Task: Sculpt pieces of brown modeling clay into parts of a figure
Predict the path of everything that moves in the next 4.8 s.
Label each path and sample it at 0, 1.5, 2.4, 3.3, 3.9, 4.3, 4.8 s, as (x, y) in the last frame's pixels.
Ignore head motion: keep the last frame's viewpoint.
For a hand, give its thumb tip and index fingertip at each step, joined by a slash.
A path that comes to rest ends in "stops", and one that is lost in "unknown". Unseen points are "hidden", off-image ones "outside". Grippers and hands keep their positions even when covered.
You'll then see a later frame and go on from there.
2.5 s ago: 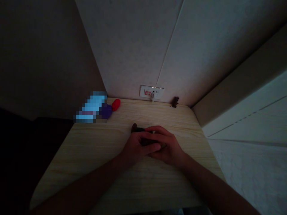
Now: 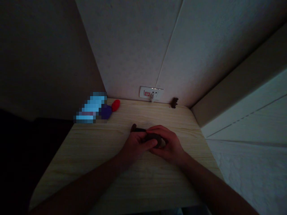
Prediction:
left hand: (159, 142)/(159, 140) (161, 145)/(159, 146) (160, 146)/(156, 152) (160, 144)/(157, 148) (158, 140)/(159, 142) (158, 138)/(159, 139) (161, 147)/(161, 141)
right hand: (147, 150)/(147, 135) (146, 154)/(143, 131) (146, 153)/(144, 137) (146, 154)/(145, 128) (146, 156)/(144, 131) (157, 135)/(152, 133) (155, 136)/(153, 138)

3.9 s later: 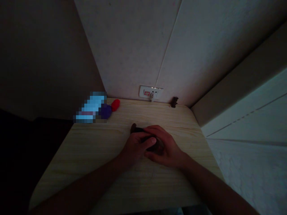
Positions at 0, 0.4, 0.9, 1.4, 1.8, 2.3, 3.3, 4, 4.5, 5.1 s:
round brown clay disc: (152, 143) (153, 141) (151, 140) (151, 140) (150, 135) (150, 136) (152, 136) (156, 132) (159, 137) (159, 141)
left hand: (157, 139)/(159, 141) (158, 138)/(159, 139) (161, 146)/(160, 140) (161, 149)/(160, 139) (158, 139)/(155, 135) (159, 142)/(155, 135) (156, 139)/(151, 133) (155, 139)/(154, 134) (156, 141)/(155, 138) (158, 140)/(158, 140)
right hand: (146, 156)/(144, 130) (157, 135)/(151, 132) (154, 136)/(153, 137) (154, 134)/(153, 137) (159, 135)/(160, 136) (156, 135)/(158, 144) (158, 137)/(158, 141) (162, 127)/(160, 132) unknown

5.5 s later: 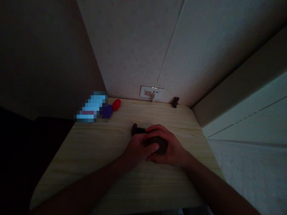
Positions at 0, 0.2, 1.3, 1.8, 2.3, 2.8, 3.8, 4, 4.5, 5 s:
left hand: (160, 146)/(159, 141) (160, 147)/(158, 145) (162, 152)/(159, 151) (162, 151)/(159, 151) (160, 146)/(157, 147) (162, 149)/(160, 149) (162, 153)/(159, 145) (162, 154)/(159, 145) (164, 151)/(162, 145) (162, 146)/(159, 140)
right hand: (148, 162)/(146, 139) (149, 164)/(148, 143) (150, 162)/(147, 145) (150, 161)/(144, 139) (150, 154)/(151, 137) (148, 152)/(149, 140) (148, 154)/(142, 135) (148, 155)/(141, 138) (147, 154)/(143, 136) (147, 151)/(148, 135)

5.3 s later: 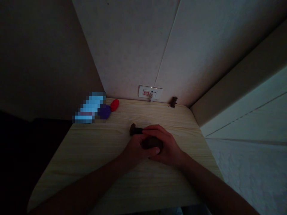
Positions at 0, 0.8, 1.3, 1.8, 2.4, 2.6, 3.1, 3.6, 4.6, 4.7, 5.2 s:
left hand: (160, 150)/(158, 144) (156, 138)/(159, 139) (156, 138)/(158, 138) (160, 145)/(160, 140) (158, 148)/(158, 143) (161, 148)/(159, 146) (158, 149)/(157, 147) (160, 148)/(159, 146) (161, 149)/(158, 147) (161, 147)/(158, 147) (160, 156)/(157, 148)
right hand: (146, 154)/(143, 135) (146, 150)/(145, 138) (145, 152)/(145, 136) (147, 147)/(149, 136) (147, 156)/(145, 139) (147, 154)/(147, 141) (149, 160)/(148, 142) (147, 154)/(149, 140) (146, 153)/(148, 139) (147, 154)/(148, 139) (151, 164)/(146, 145)

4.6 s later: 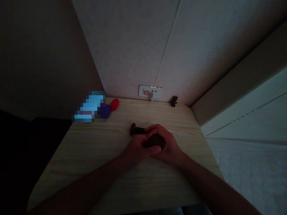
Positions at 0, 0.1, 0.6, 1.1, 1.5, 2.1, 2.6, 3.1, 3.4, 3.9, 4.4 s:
round brown clay disc: (157, 142) (156, 142) (156, 146) (156, 143) (157, 149) (157, 146) (157, 143) (156, 146) (157, 146) (156, 145) (158, 143)
left hand: (162, 148)/(158, 147) (161, 147)/(158, 147) (160, 155)/(157, 148) (159, 146)/(158, 147) (159, 152)/(159, 148) (157, 149)/(157, 147) (158, 146)/(158, 145) (157, 148)/(157, 147) (158, 147)/(155, 148) (157, 146)/(156, 145) (158, 144)/(157, 145)
right hand: (147, 152)/(148, 139) (148, 154)/(148, 138) (151, 164)/(146, 145) (148, 153)/(148, 141) (148, 164)/(145, 147) (149, 164)/(146, 144) (148, 156)/(148, 143) (146, 163)/(145, 145) (147, 158)/(146, 146) (145, 159)/(145, 145) (148, 152)/(147, 141)

